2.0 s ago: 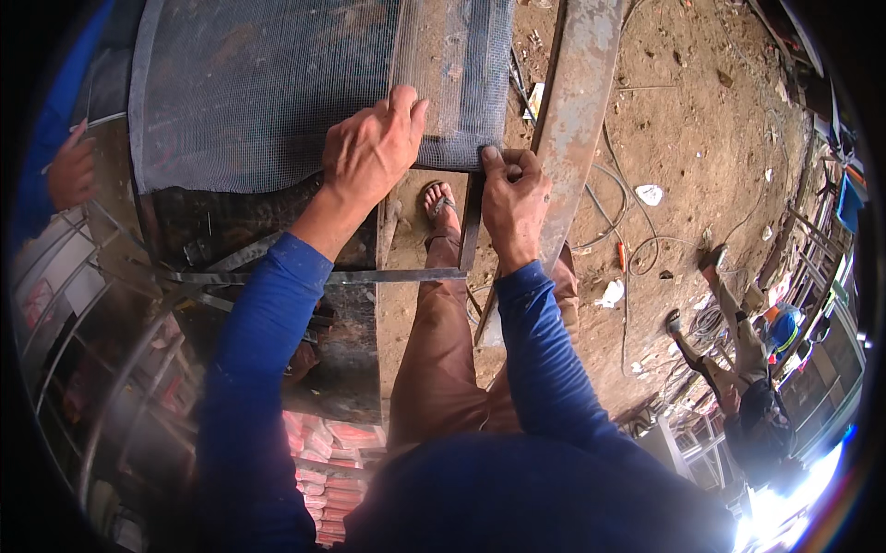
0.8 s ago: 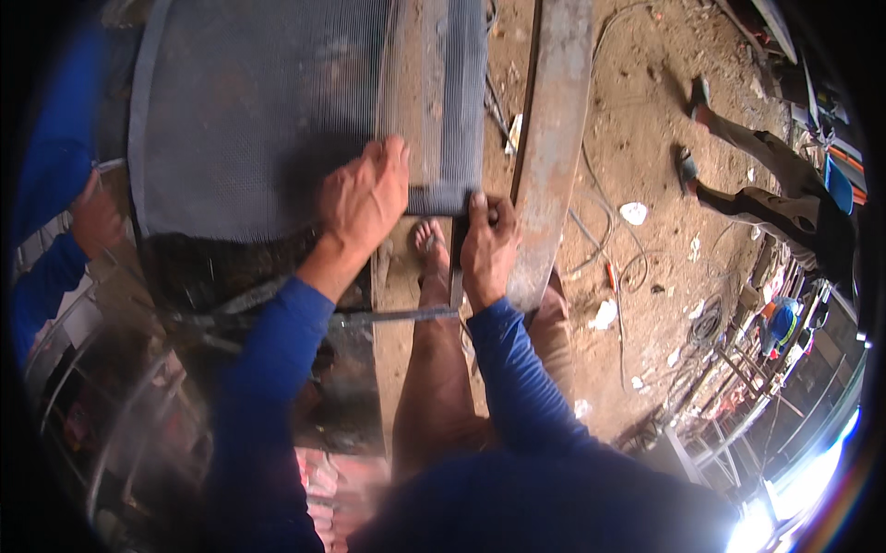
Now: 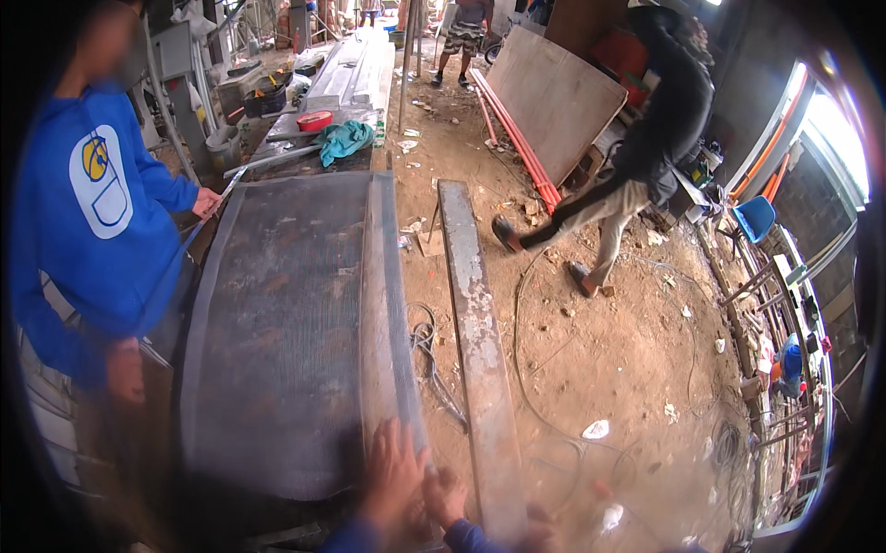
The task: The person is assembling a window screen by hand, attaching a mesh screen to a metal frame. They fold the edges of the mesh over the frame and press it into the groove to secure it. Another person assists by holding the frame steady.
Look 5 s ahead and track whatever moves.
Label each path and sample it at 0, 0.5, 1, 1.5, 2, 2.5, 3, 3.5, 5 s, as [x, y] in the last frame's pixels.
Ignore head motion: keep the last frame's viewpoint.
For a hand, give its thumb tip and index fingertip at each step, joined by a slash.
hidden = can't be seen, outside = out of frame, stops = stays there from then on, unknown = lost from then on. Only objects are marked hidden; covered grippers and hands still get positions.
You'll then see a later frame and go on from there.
grey mesh screen sheet: [295, 321] [302, 333] [314, 419] [314, 423] [323, 430] [326, 431] [335, 410] [312, 326] [285, 443]
dark metal window frame: [401, 380] [413, 414] [425, 505] [426, 511] [427, 513] [427, 512] [425, 502] [421, 490] [419, 518]
left hand: [426, 451]/[405, 426] [427, 447]/[405, 418] [417, 456]/[399, 428] [419, 457]/[397, 427] [420, 455]/[400, 426] [419, 454]/[399, 426] [417, 458]/[398, 429] [419, 458]/[397, 428] [322, 513]/[318, 509]
right hand: [428, 471]/[432, 477] [433, 471]/[437, 473] [435, 478]/[428, 486] [418, 489]/[426, 482] [422, 494]/[416, 489] [428, 489]/[418, 490] [434, 481]/[426, 480] [428, 472]/[424, 478] [424, 499]/[418, 490]

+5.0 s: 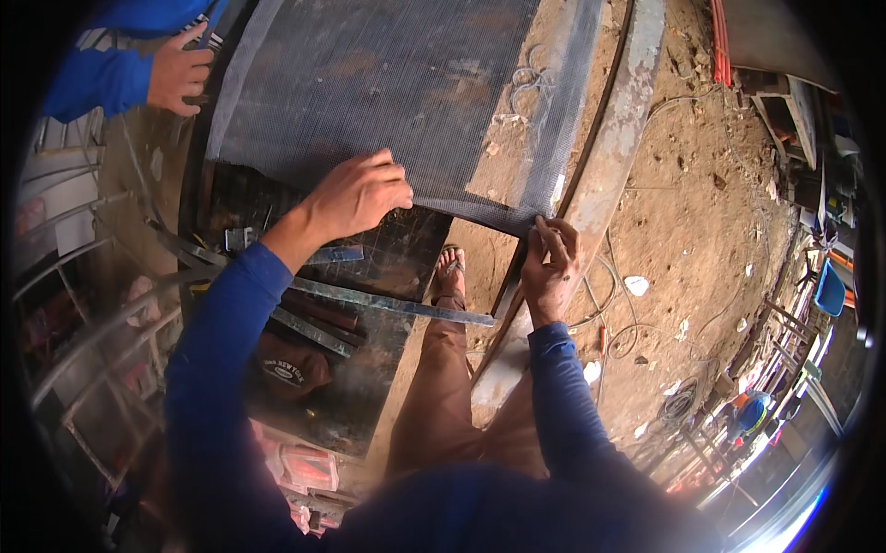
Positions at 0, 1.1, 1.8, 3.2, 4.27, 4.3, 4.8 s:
grey mesh screen sheet: [395, 94] [397, 116] [395, 112] [398, 93] stops
left hand: [404, 205]/[400, 198] [414, 182]/[388, 173] [418, 182]/[392, 171] [367, 177]/[353, 165] [403, 238]/[386, 174] [404, 239]/[387, 173] [400, 236]/[400, 176]
right hand: [535, 234]/[538, 219] [510, 218]/[542, 223] [453, 252]/[434, 199] [458, 238]/[436, 193] stops

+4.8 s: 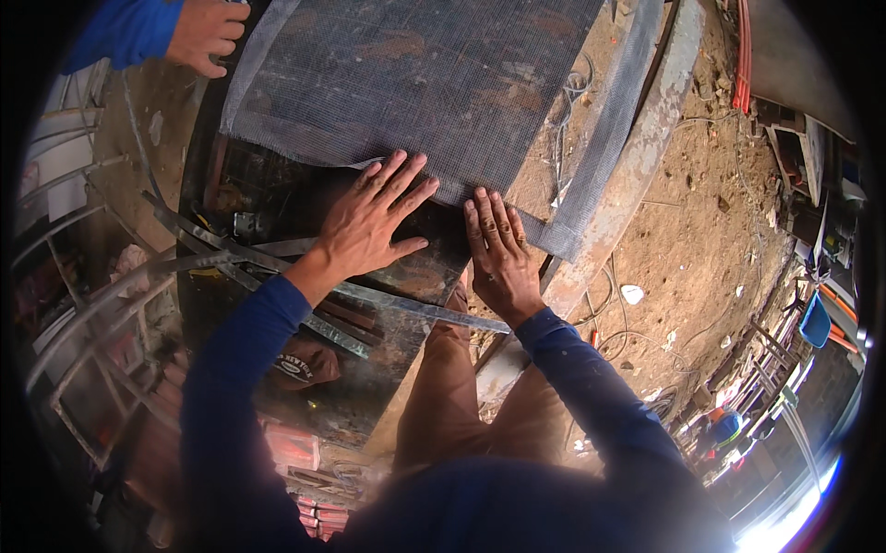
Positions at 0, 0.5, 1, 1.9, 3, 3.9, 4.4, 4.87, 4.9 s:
grey mesh screen sheet: [436, 94] [448, 84] [454, 66] [445, 45] [442, 5] [441, 37] [407, 68] [412, 81] [413, 84]
left hand: [425, 242]/[433, 180] [426, 243]/[432, 176] [425, 247]/[444, 191] [423, 239]/[442, 185] [354, 202]/[356, 163] [294, 157]/[304, 144] [294, 153]/[303, 140] [342, 180]/[337, 160] [349, 183]/[342, 163]
right hand: [483, 248]/[471, 201] [448, 255]/[447, 202] [469, 258]/[471, 207] [473, 246]/[468, 196] [458, 248]/[441, 192] [467, 255]/[442, 199] stops

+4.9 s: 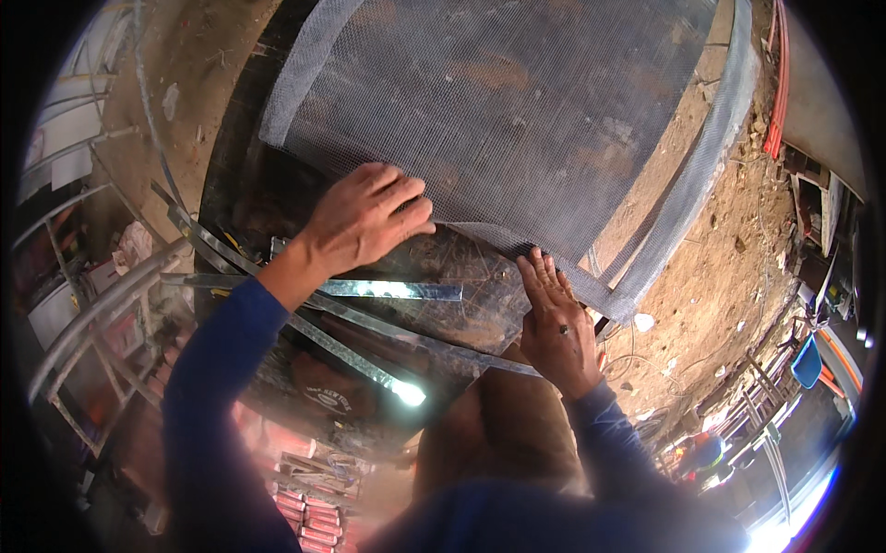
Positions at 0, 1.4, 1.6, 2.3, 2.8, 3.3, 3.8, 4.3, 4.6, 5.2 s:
grey mesh screen sheet: [512, 124] [512, 126] [516, 121] [515, 100] [515, 94] [528, 90] [535, 100] [519, 95] [517, 94] [531, 75]
left hand: [425, 229]/[423, 208] [441, 188]/[404, 173] [443, 188]/[407, 170] [346, 187]/[352, 165] [344, 152]/[349, 150] [356, 141]/[349, 130] [344, 139]/[339, 126] [419, 248]/[404, 184] [418, 240]/[402, 172] [426, 246]/[426, 180]
right hand: [542, 314]/[527, 257] [526, 316]/[518, 249] [474, 273]/[458, 211] [479, 256]/[458, 209] [488, 257]/[461, 209] [483, 257]/[458, 211] [477, 257]/[456, 210] [478, 254]/[457, 207] [487, 254]/[458, 207] [489, 256]/[457, 204]

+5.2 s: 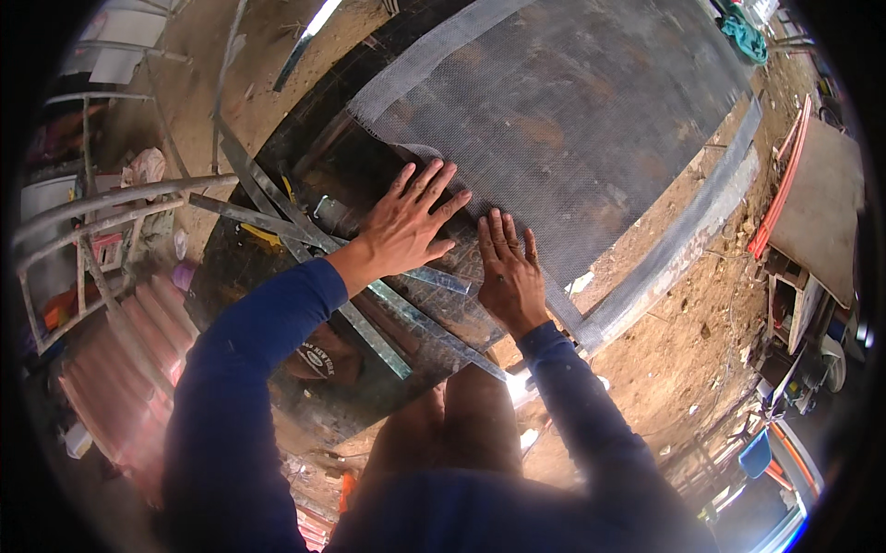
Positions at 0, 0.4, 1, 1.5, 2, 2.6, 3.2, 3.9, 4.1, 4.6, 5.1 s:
grey mesh screen sheet: [568, 138] [569, 140] [567, 133] [560, 108] stops
left hand: [452, 243]/[470, 191] [468, 263]/[479, 211] [462, 249]/[477, 201] [352, 144]/[366, 116] [358, 127]/[381, 118] [358, 130]/[384, 116] [364, 124]/[381, 119] [366, 112]/[379, 109] [363, 120]/[378, 102] [358, 119]/[372, 108] [367, 107]/[367, 102]
right hand: [497, 266]/[485, 217] [491, 264]/[488, 216] [492, 271]/[486, 224] [495, 273]/[488, 224] [487, 256]/[487, 223] [420, 152]/[429, 142] [422, 156]/[431, 154] [426, 146]/[439, 154] stops

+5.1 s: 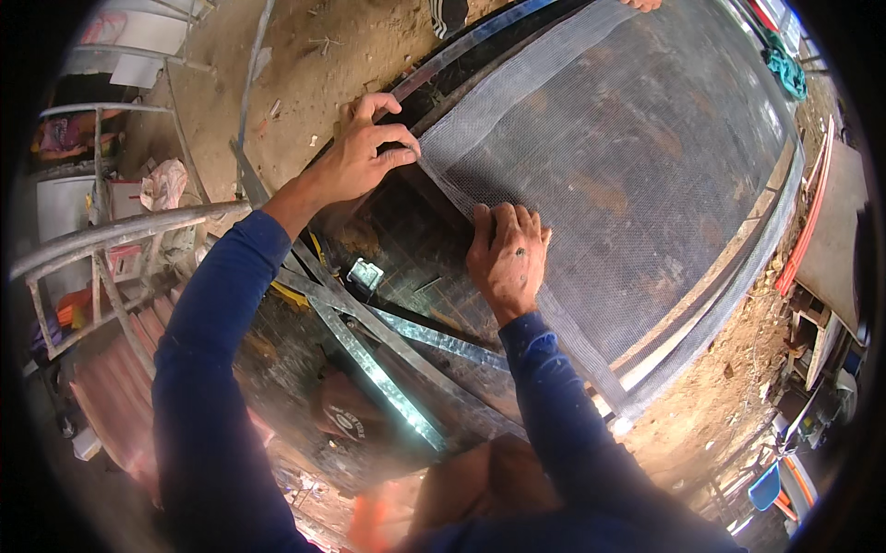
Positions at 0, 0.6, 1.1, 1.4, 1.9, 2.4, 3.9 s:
grey mesh screen sheet: [623, 180] [624, 179] [625, 172] [630, 173] [628, 178] [632, 178] [648, 159]
left hand: [410, 158]/[409, 151] [410, 162]/[407, 152] [425, 158]/[411, 149] [429, 159]/[414, 148] [433, 152]/[415, 146] stops
right hand: [480, 211]/[491, 222] [484, 205]/[494, 219] [484, 206]/[495, 218] [484, 206]/[497, 220] [481, 204]/[500, 220] [495, 198]/[508, 199] [448, 144]/[462, 105]

